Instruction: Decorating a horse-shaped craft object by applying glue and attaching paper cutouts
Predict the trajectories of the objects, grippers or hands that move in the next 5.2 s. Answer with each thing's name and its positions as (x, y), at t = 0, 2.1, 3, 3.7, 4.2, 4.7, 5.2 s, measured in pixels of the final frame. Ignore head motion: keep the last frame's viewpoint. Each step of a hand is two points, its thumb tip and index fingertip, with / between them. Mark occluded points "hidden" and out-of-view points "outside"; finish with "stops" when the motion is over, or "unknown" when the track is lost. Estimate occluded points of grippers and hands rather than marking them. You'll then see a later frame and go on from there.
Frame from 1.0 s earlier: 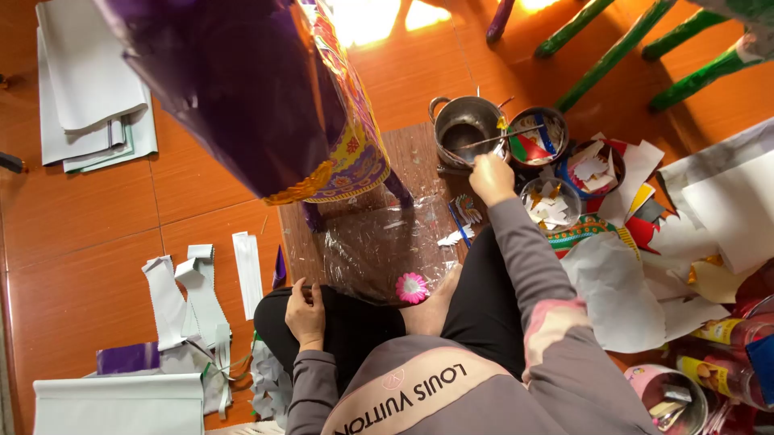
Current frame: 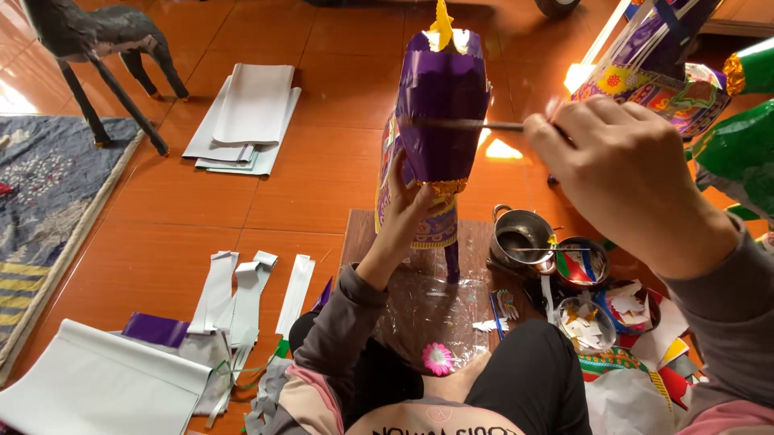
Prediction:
purple paper horse: (429, 151) (435, 167) (423, 154) stops
long thin glue brush: (484, 124) hidden (525, 247) (526, 242) (515, 253) (503, 266) (485, 239)
glue stirring stick: (548, 250) (548, 250) (548, 250) (541, 240) (536, 240) (541, 251) (541, 251)
left hand: (430, 191)/(404, 149) (432, 196)/(408, 153) (360, 308)/(357, 304) (361, 307)/(359, 304) (361, 307)/(359, 304) (355, 311)/(353, 307) (402, 250)/(406, 244)

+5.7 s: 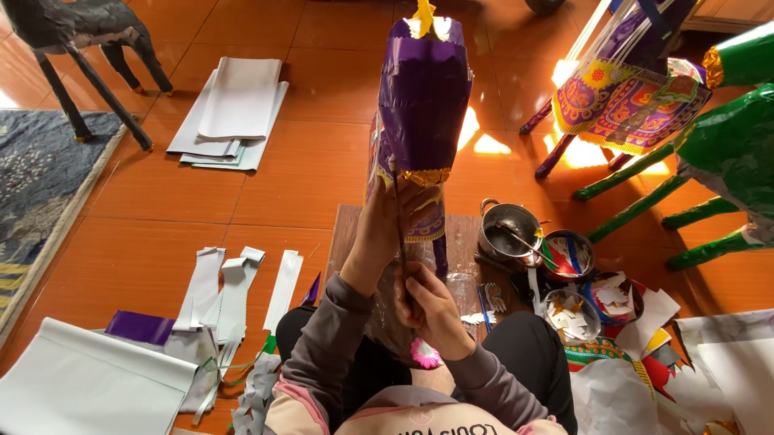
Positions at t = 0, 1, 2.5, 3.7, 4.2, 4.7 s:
long thin glue brush: (400, 230) (453, 234) (450, 212) (491, 75) (487, 111) (492, 107)
left hand: (379, 176)/(416, 174) (381, 181)/(409, 183) (397, 172)/(407, 161) (404, 175)/(401, 153) stops
right hand: (409, 281)/(400, 272) (454, 292)/(441, 288) (457, 271)/(448, 258) (573, 79)/(560, 82) (556, 112)/(552, 112) (528, 127)/(527, 122)

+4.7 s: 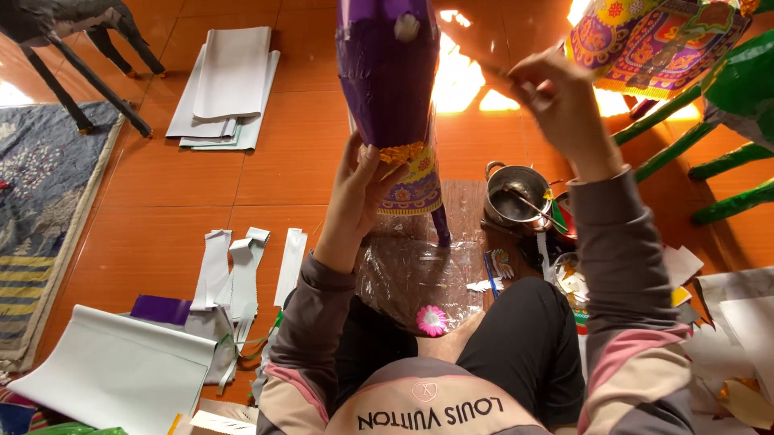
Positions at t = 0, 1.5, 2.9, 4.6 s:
purple paper horse: (393, 121) (386, 127) (415, 118) (411, 116)
long thin glue brush: (478, 60) (438, 125) (291, 47) hidden
left hand: (373, 151)/(374, 126) (358, 249)/(355, 244) (359, 236)/(341, 219) (365, 232)/(350, 215)
right hand: (519, 81)/(516, 75) (462, 166)/(454, 150) (373, 8)/(363, 18) outside/(601, 16)

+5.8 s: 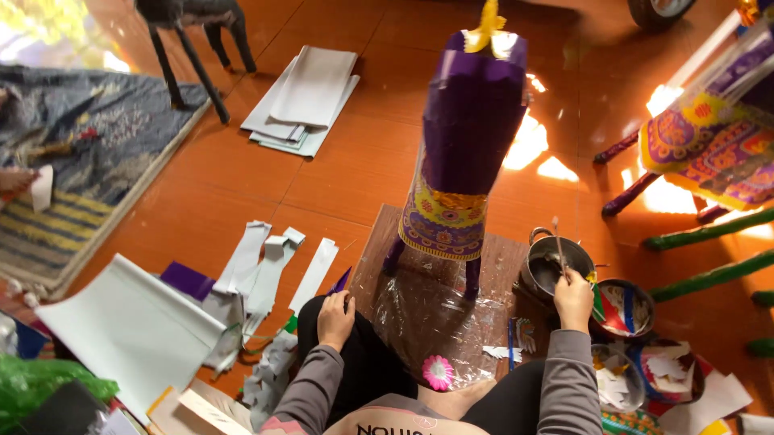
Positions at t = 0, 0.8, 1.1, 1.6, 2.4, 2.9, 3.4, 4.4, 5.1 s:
long thin glue brush: (561, 254) (549, 289) stops
blue paper strip: hidden hidden hidden hidden hidden hidden hidden (569, 316) (568, 345)
left hand: (354, 298)/(350, 291) (267, 323)/(265, 317) (212, 385)/(208, 381) (211, 405)/(203, 390) (289, 327)/(293, 321) (352, 302)/(355, 299) (356, 297)/(357, 295) (358, 290)/(359, 290) (358, 289)/(359, 288)
right hand: (563, 275)/(563, 267) (574, 364)/(573, 355) (568, 357)/(566, 351) (570, 359)/(570, 356) (572, 361)/(571, 351) (566, 355)/(565, 350) (615, 426)/(618, 425) (558, 338)/(559, 329) (583, 349)/(588, 349)

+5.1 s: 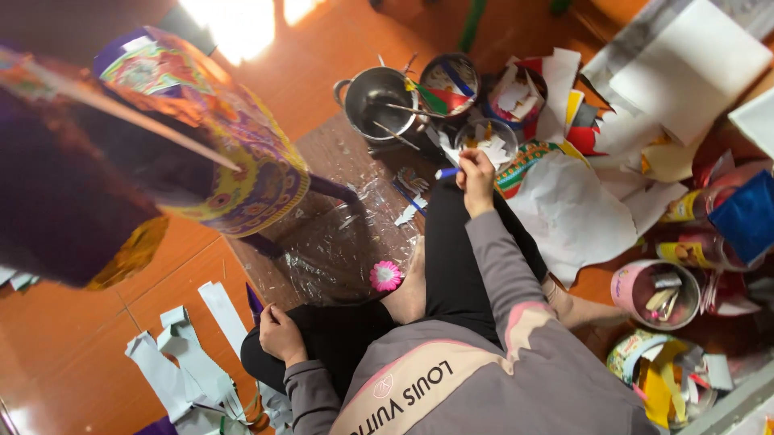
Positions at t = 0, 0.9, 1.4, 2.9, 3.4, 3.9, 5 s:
blue paper strip: (449, 169) (332, 248) (282, 242) (223, 145) (191, 194) (206, 182) (209, 101)
left hand: (272, 308)/(274, 304) (302, 310)/(290, 294) (137, 373)/(123, 372) (28, 256)/(28, 248) (73, 146)/(71, 144) (122, 125)/(111, 118) (75, 164)/(70, 148)
right hand: (460, 160)/(463, 157) (316, 284)/(308, 280) (347, 252)/(339, 247) (277, 36)/(285, 36) (155, 72)/(158, 71) (136, 80)/(140, 55) (189, 118)/(187, 120)

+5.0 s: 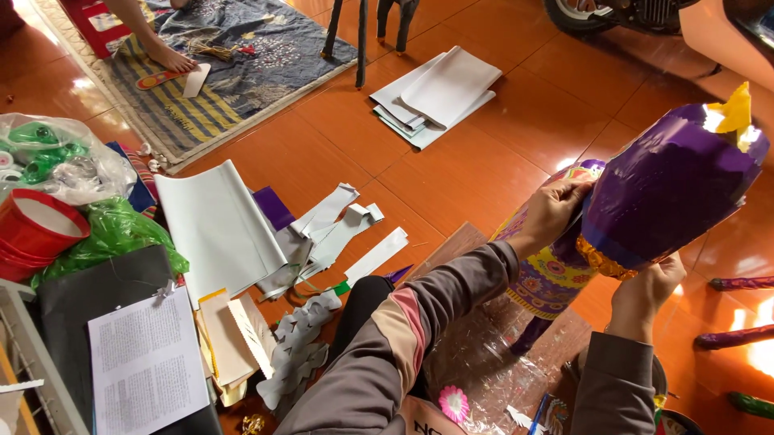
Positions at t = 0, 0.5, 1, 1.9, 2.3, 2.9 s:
blue paper strip: (593, 232) (605, 242) (587, 256) (549, 215) (596, 227) (676, 248)
left hand: (588, 189)/(590, 181) (560, 175)/(577, 169) (587, 193)/(597, 198) (575, 190)/(595, 190) (492, 172)/(501, 174) (311, 304)/(306, 297)
right hand: (637, 249)/(643, 252) (647, 262)/(676, 254) (676, 246)/(660, 229) (700, 243)/(679, 213) (667, 314)/(641, 290) outside/(577, 426)

